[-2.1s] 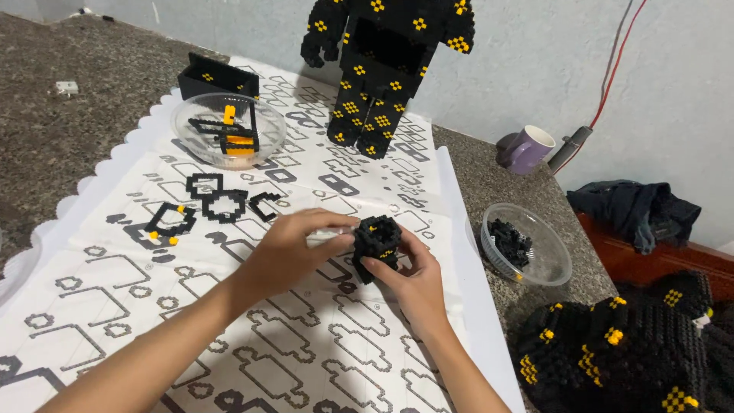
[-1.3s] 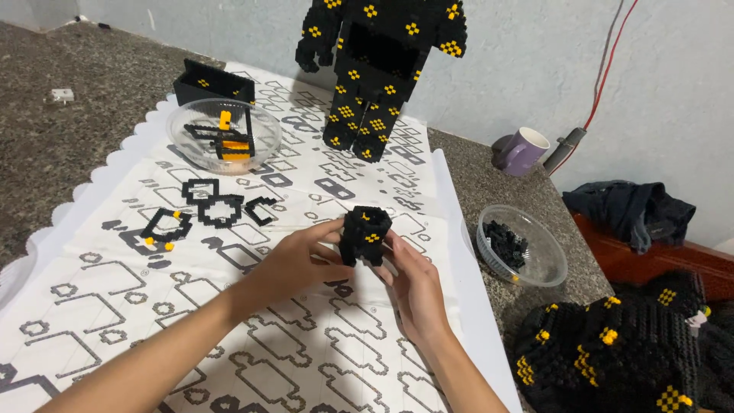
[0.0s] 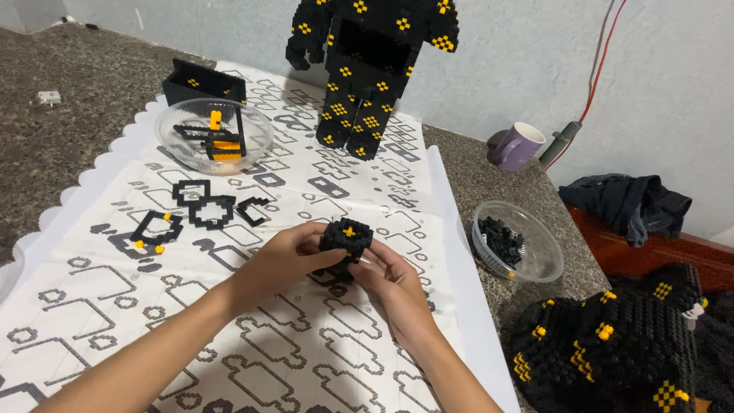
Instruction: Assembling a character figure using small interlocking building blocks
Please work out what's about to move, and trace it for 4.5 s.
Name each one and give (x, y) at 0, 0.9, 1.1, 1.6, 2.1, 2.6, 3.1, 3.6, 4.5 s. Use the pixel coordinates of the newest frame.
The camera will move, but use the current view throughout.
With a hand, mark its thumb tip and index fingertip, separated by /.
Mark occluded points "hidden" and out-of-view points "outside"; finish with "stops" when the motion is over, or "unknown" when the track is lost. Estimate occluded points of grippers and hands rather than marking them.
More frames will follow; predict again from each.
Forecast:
left hand: (343, 253)/(349, 241) (346, 264)/(351, 228) (347, 266)/(353, 225) (344, 267)/(352, 224) (345, 266)/(353, 226) (345, 269)/(350, 226) (342, 273)/(352, 225) (343, 270)/(353, 225) (343, 263)/(347, 234)
right hand: (349, 269)/(349, 236) (351, 275)/(363, 229) (358, 270)/(368, 228) (357, 272)/(369, 227) (355, 273)/(367, 227) (349, 275)/(363, 224) (350, 274)/(361, 226) (351, 273)/(364, 227) (353, 273)/(368, 234)

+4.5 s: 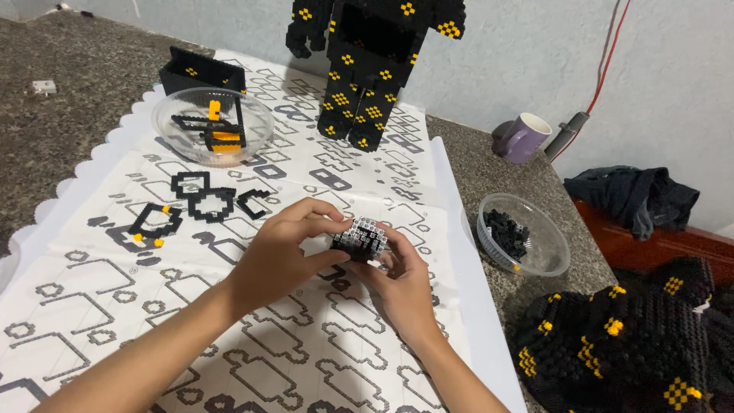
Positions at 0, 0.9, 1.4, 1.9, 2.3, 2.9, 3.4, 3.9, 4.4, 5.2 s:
small black and yellow block assembly: (359, 240) (361, 236) (355, 242) (362, 234) (359, 238) (357, 242) (359, 238) (370, 247) stops
left hand: (345, 255)/(349, 226) (346, 251)/(348, 219) (353, 262)/(358, 232) (346, 252)/(351, 209) (342, 256)/(352, 218) (338, 254)/(346, 224) (342, 258)/(343, 222) (355, 251)/(354, 218) (355, 254)/(356, 227) (355, 246)/(365, 228)

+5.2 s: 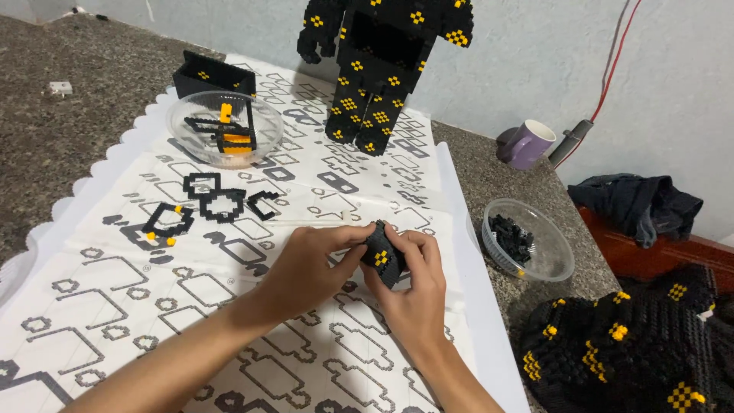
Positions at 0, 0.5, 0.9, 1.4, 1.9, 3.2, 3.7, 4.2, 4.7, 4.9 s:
left hand: (366, 248)/(376, 230) (359, 247)/(363, 214) (357, 247)/(356, 238) (363, 246)/(363, 236) (362, 252)/(370, 222) (363, 244)/(364, 231) (362, 248)/(360, 245) (365, 258)/(362, 256) (370, 262)/(374, 233) (366, 253)/(373, 232)
right hand: (370, 264)/(387, 226) (370, 267)/(383, 230) (360, 269)/(378, 231) (366, 266)/(385, 229) (367, 269)/(383, 230) (374, 264)/(388, 235) (369, 266)/(405, 229) (374, 265)/(394, 220) (383, 268)/(396, 223) (382, 265)/(401, 223)

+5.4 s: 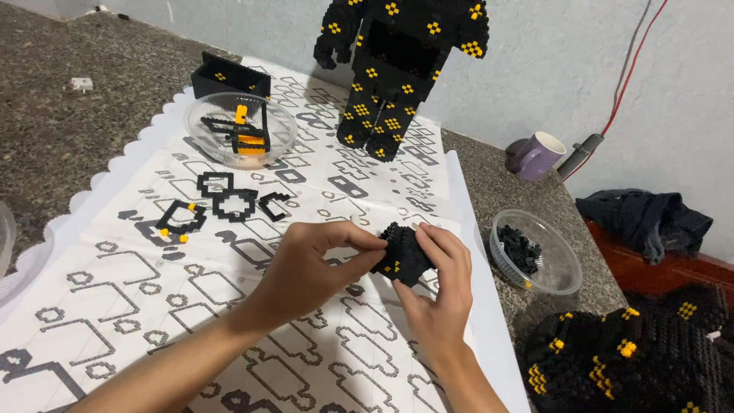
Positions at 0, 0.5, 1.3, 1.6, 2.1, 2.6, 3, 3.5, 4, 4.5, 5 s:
small black and yellow block assembly: (401, 255) (399, 261) (406, 270) (404, 269) (396, 252) (400, 254) (389, 244) (371, 240) (370, 244) (373, 253) (366, 256)
black block ring layer: hidden hidden hidden hidden hidden (368, 210) (360, 210) (349, 211) (360, 211) (353, 218) (352, 224)
left hand: (381, 257)/(383, 247) (375, 266)/(375, 257) (381, 266)/(390, 246) (378, 267)/(384, 254) (372, 256)/(380, 242) (366, 252)/(375, 233) (359, 231)/(365, 205) (351, 221)/(353, 197) (362, 230)/(368, 212) (352, 236)/(358, 224) (355, 233)/(361, 225)
right hand: (396, 270)/(419, 233) (399, 274)/(412, 242) (411, 279)/(420, 269) (403, 272)/(408, 269) (389, 268)/(401, 224) (394, 272)/(411, 225) (373, 274)/(409, 241) (366, 282)/(393, 229) (357, 280)/(380, 237) (357, 286)/(380, 244) (360, 284)/(379, 248)

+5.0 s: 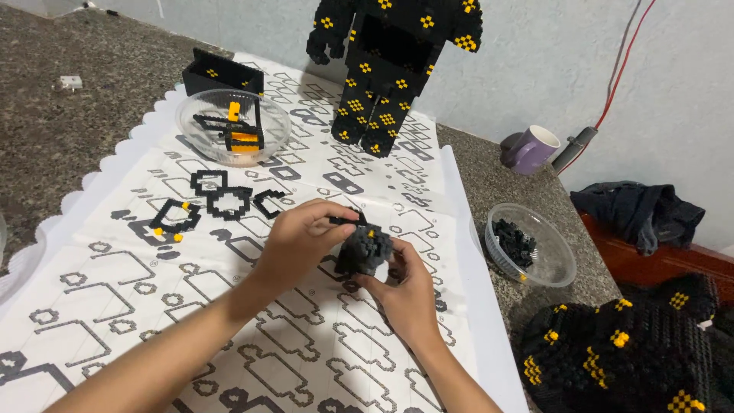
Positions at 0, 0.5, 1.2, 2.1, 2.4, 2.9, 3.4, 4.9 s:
black block ring layer: (347, 219) (338, 212) (346, 215) (374, 225) (374, 228) (371, 230) (379, 228) (392, 226)
left hand: (351, 228)/(357, 220) (349, 221)/(346, 205) (350, 220)/(352, 209) (371, 255)/(374, 204) (361, 231)/(370, 208) (356, 221)/(363, 209) (356, 224)/(362, 209) (350, 214)/(360, 204)
right hand: (356, 279)/(375, 243) (358, 277)/(375, 240) (356, 279)/(372, 245) (390, 248)/(379, 246) (390, 250)/(381, 251) (380, 255)/(369, 254) (393, 247)/(383, 245) (410, 241)/(396, 246)

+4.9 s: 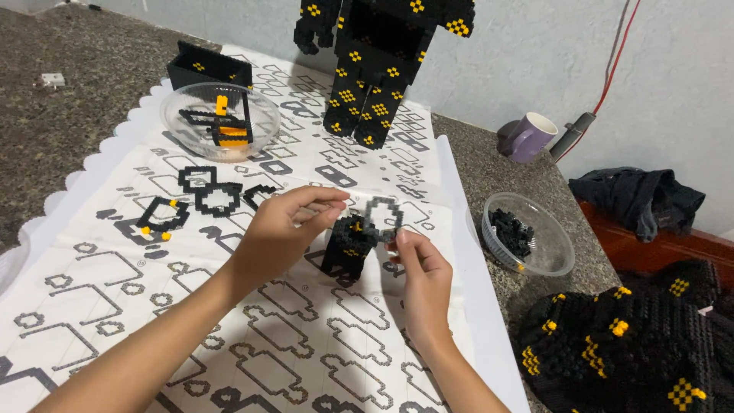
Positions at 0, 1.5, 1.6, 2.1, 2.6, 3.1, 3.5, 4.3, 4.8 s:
black block ring layer: (383, 219) (357, 222) (358, 220) (361, 220) (364, 222) (361, 220) (362, 222) (349, 211) (361, 229)
left hand: (338, 208)/(350, 198) (346, 220)/(358, 201) (344, 219)/(356, 199) (350, 230)/(356, 199) (355, 242)/(357, 230) (359, 239)/(358, 232) (360, 246)/(369, 240) (351, 226)/(354, 231) (362, 238)/(369, 239)
right hand: (402, 234)/(388, 240) (367, 253)/(370, 238) (369, 253)/(370, 238) (375, 248)/(364, 246) (377, 247)/(365, 249) (374, 248)/(361, 248) (372, 249)/(356, 258) (359, 260)/(387, 237) (345, 267)/(378, 224)

